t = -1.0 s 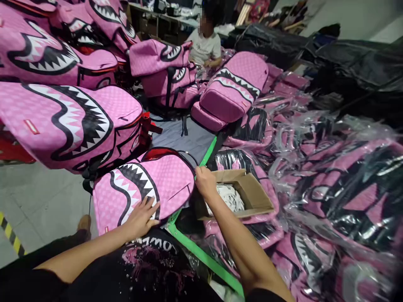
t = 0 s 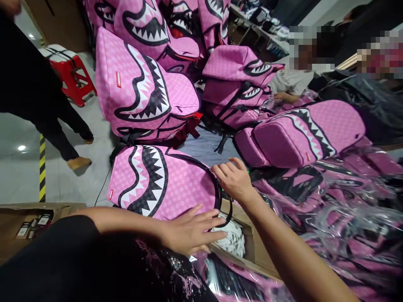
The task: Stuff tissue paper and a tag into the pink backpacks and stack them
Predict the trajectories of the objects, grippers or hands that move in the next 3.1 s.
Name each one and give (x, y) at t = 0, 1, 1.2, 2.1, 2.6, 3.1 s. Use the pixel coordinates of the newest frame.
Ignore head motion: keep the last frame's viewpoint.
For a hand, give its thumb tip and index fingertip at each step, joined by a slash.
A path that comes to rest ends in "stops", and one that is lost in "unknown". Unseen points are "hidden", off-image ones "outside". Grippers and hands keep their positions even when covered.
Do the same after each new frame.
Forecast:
pink shark-mouth backpack: (165, 183) (175, 187) (170, 185) (250, 198) (203, 169) (204, 165)
left hand: (205, 243)/(223, 232) (178, 160)/(177, 152) (153, 154)/(145, 143) (235, 192)/(232, 138) (203, 160)/(224, 114) (206, 150)/(219, 117)
right hand: (214, 171)/(211, 172) (202, 163)/(201, 154) (224, 177)/(225, 174) (323, 158)/(270, 134) (243, 125)/(232, 120) (265, 130)/(251, 139)

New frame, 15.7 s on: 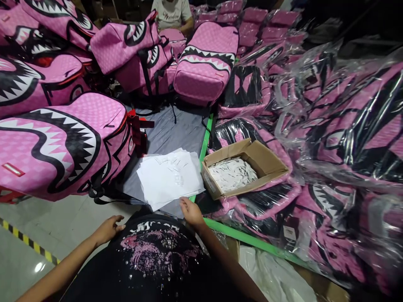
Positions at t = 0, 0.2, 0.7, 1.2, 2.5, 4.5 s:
pink shark-mouth backpack: (66, 144) (66, 144) (58, 150) (65, 150) (165, 176) (150, 204)
stack of white tissue paper: (170, 177) (173, 179) (175, 180) (175, 162) hidden (175, 147)
left hand: (126, 224)/(126, 222) (137, 203)/(141, 197) (99, 158)/(84, 136) (102, 150)/(90, 136) (166, 219)/(176, 197) (165, 200)/(161, 199)
right hand: (181, 205)/(178, 202) (186, 196)/(183, 193) (176, 199)/(178, 186) (182, 175)/(178, 164) (209, 177)/(200, 174) (235, 171)/(231, 171)

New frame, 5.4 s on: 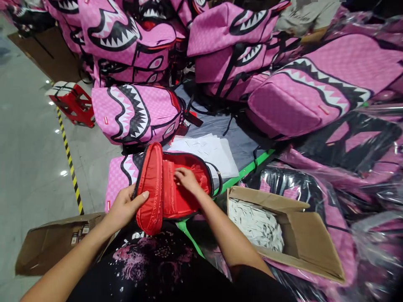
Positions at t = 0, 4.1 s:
pink shark-mouth backpack: (157, 186) (149, 175)
left hand: (152, 193)/(153, 192) (145, 172)/(143, 168)
right hand: (173, 173)/(173, 174) (237, 157)/(238, 157)

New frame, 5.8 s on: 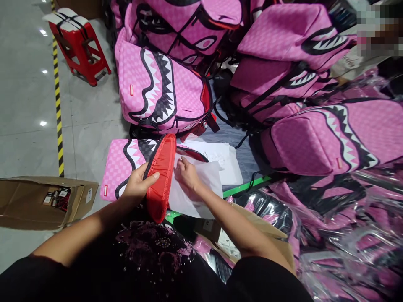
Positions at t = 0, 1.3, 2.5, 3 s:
pink shark-mouth backpack: (148, 172) (163, 169) (168, 169) (180, 177)
left hand: (162, 173)/(162, 166) (170, 171)/(170, 163) (181, 170)/(181, 163) (165, 176)/(162, 154)

